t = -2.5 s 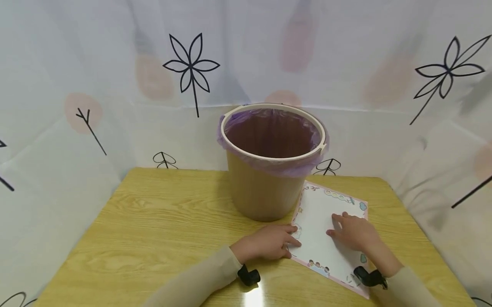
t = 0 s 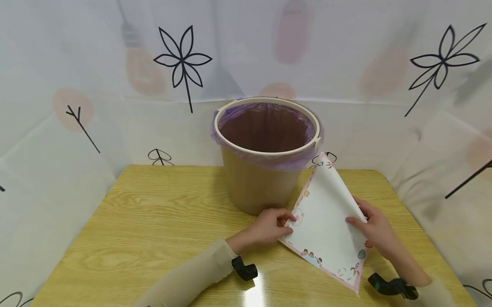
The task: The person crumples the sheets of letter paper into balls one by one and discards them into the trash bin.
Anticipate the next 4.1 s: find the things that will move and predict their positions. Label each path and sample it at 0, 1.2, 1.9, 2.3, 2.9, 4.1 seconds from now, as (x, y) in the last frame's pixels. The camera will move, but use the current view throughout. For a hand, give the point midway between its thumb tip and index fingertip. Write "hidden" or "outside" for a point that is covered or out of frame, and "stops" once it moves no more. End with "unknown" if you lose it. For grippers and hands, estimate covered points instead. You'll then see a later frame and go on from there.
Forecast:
white letter paper with pink decorated border: (327, 227) (317, 229) (317, 220) (320, 220) (316, 221) (315, 227)
left hand: (302, 227) (327, 214) (327, 212) (327, 211) (323, 210) (316, 213)
right hand: (356, 207) (330, 220) (332, 215) (332, 209) (322, 207) (330, 214)

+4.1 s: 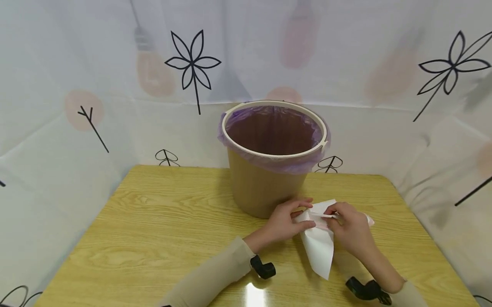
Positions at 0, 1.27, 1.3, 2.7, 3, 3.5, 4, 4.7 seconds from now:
white letter paper with pink decorated border: (321, 230) (317, 225) (319, 225) (316, 224) (315, 222) (314, 222) (315, 223) (313, 228)
left hand: (321, 216) (318, 217) (318, 217) (321, 211) (325, 214) (325, 208) (320, 202) (315, 200)
right hand: (335, 218) (333, 218) (334, 217) (321, 220) (322, 219) (324, 214) (320, 210) (324, 218)

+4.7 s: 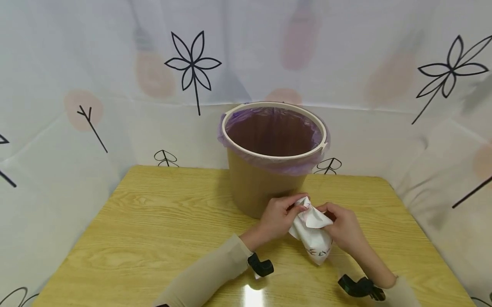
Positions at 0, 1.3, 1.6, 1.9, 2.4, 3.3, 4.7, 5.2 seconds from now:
white letter paper with pink decorated border: (312, 229) (313, 234) (313, 233) (311, 234) (310, 231) (309, 229) (310, 224) (310, 220)
left hand: (314, 202) (321, 210) (319, 213) (316, 212) (315, 214) (312, 209) (317, 222) (318, 221)

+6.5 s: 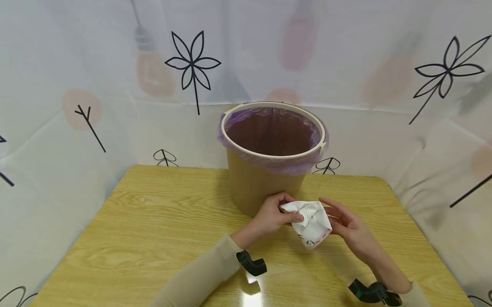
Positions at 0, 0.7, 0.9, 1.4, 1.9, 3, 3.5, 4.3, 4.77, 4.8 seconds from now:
white letter paper with pink decorated border: (310, 222) (309, 220) (309, 216) (309, 212) (308, 211) (312, 219) (309, 222) (308, 217) stops
left hand: (308, 214) (310, 214) (310, 213) (312, 213) (316, 216) (318, 218) (313, 220) (312, 216) (310, 206) (310, 207)
right hand: (329, 211) (322, 229) (322, 218) (319, 206) (319, 207) (328, 219) (320, 219) (321, 221) stops

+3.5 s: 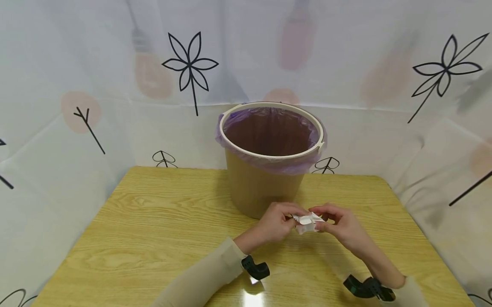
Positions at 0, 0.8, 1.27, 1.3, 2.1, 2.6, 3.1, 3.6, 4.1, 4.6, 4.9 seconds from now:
left hand: (312, 220) (311, 216) (309, 207) (309, 207) (311, 214) (309, 213) (312, 215) (309, 220) (308, 218) (306, 214) (296, 213)

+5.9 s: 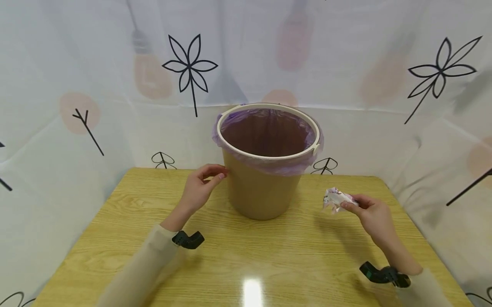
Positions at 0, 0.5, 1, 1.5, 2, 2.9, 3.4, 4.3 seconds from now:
white letter paper with pink decorated border: (337, 200) (345, 189) (350, 174) (353, 158) (349, 139) (329, 109) (304, 109) (278, 120)
left hand: (231, 172) (217, 142) (224, 129) (228, 133) stops
right hand: (352, 200) (360, 190) (364, 176) (367, 160) (364, 141) (342, 110) (317, 104) (289, 115)

